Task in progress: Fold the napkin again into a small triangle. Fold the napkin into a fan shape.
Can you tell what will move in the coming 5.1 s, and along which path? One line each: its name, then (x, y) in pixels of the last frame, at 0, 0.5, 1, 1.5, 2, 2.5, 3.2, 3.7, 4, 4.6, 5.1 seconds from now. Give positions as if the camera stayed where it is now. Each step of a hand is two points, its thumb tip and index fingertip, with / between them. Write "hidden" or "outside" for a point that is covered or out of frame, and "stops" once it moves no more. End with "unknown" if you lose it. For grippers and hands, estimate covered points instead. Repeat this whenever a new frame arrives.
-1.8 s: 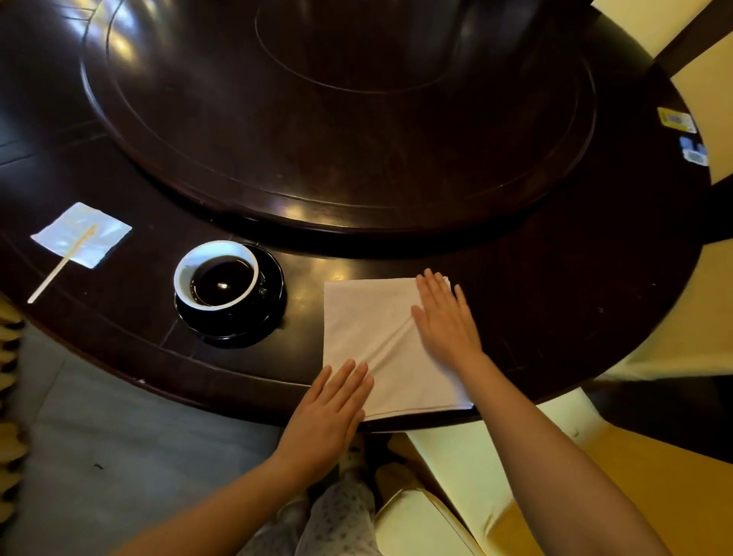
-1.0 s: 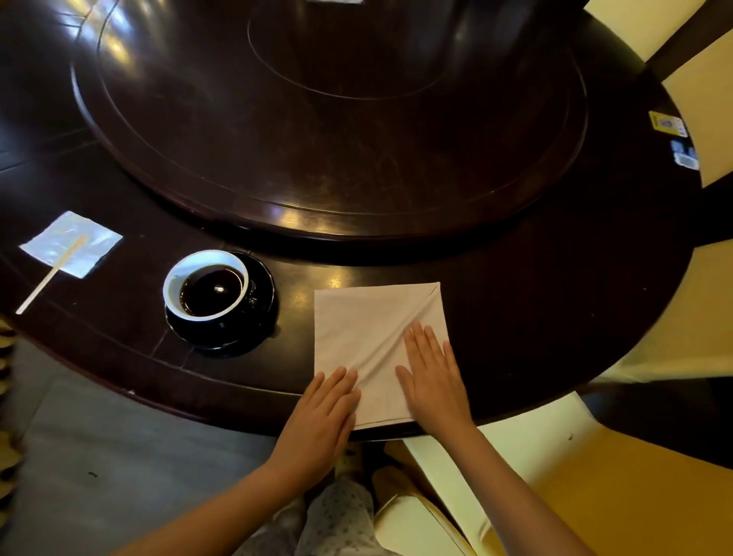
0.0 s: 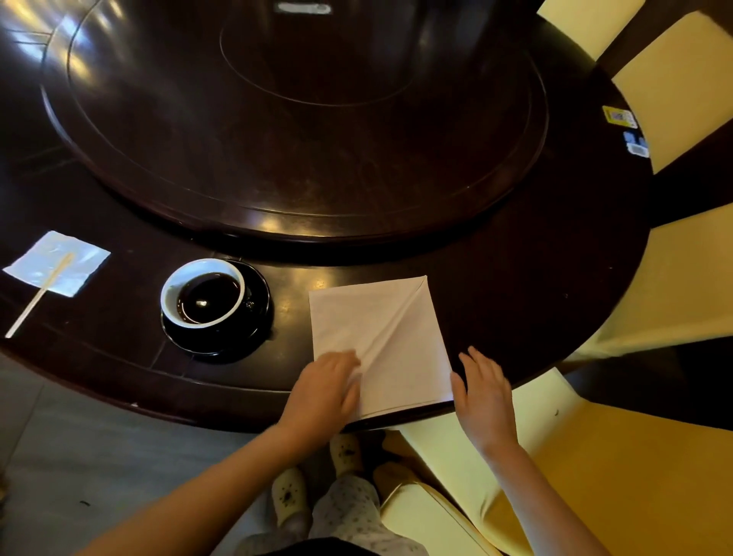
white cloth napkin: (379, 346) (384, 353) (387, 361) (410, 324) (415, 291) (416, 298) (395, 345) stops
left hand: (357, 376)/(361, 358) (324, 292)/(329, 292) (324, 322)/(318, 320) (337, 279)/(332, 266) (324, 271)/(327, 244) (319, 248)/(325, 246) (325, 305)/(325, 302) (387, 370)/(387, 351) (380, 398)/(387, 377) (381, 398)/(386, 374) (368, 387)/(374, 376)
right hand: (455, 370)/(462, 352) (454, 382)/(456, 385) (461, 374)/(462, 377) (495, 330)/(496, 322) (501, 298)/(502, 276) (518, 289)/(509, 289) (468, 326)/(469, 331) (413, 378)/(418, 372) (410, 377)/(413, 367) (390, 389)/(393, 389) (384, 388)/(385, 388)

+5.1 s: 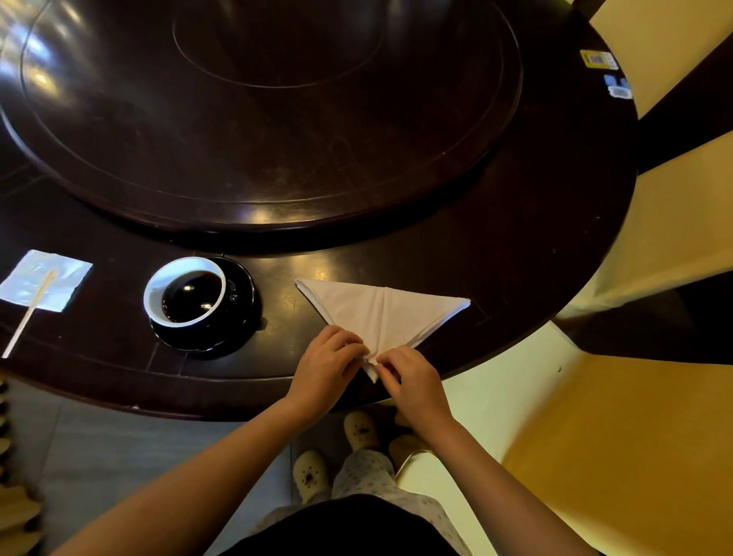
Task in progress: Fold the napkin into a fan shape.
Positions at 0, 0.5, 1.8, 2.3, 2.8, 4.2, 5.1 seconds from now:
white cloth napkin: (380, 319) (381, 317) (377, 323) (376, 326) (366, 316) (338, 289) (349, 316)
left hand: (361, 364)/(365, 352) (379, 362)/(382, 349) (361, 381)/(365, 366) (352, 378)/(349, 364) (352, 375)/(352, 357) (324, 348)/(328, 355) (343, 338)/(338, 328)
right hand: (376, 363)/(377, 363) (381, 369)/(374, 368) (469, 332)/(465, 325) (455, 377)/(443, 357) (425, 312)/(418, 306) (317, 332)/(298, 313) (320, 295)/(300, 283)

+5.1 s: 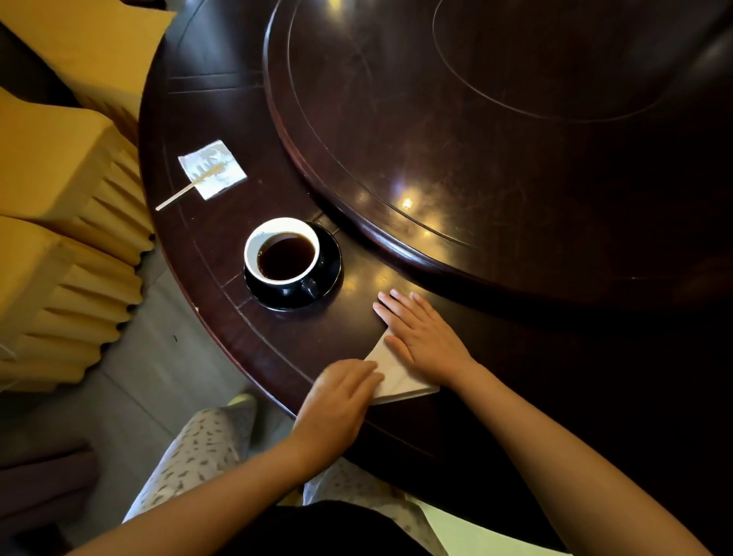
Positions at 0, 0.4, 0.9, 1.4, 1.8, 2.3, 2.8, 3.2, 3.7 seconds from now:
white cloth napkin: (395, 371) (397, 368) (400, 355) (396, 335) (366, 323) (299, 278) (326, 323) (339, 313) (348, 322)
left hand: (373, 390)/(377, 375) (369, 406)/(378, 386) (383, 411)/(371, 400) (375, 369)/(365, 361) (335, 322)/(319, 323) (260, 266)/(251, 268) (292, 343)/(279, 339) (309, 351)/(297, 353) (307, 360)/(311, 353)
right hand: (384, 332)/(379, 304) (396, 333)/(391, 300) (425, 387)/(413, 359) (401, 358)/(402, 345) (374, 303)/(363, 294) (335, 291)/(329, 301) (368, 297)/(368, 290) (368, 286)/(360, 280) (395, 313)/(389, 311)

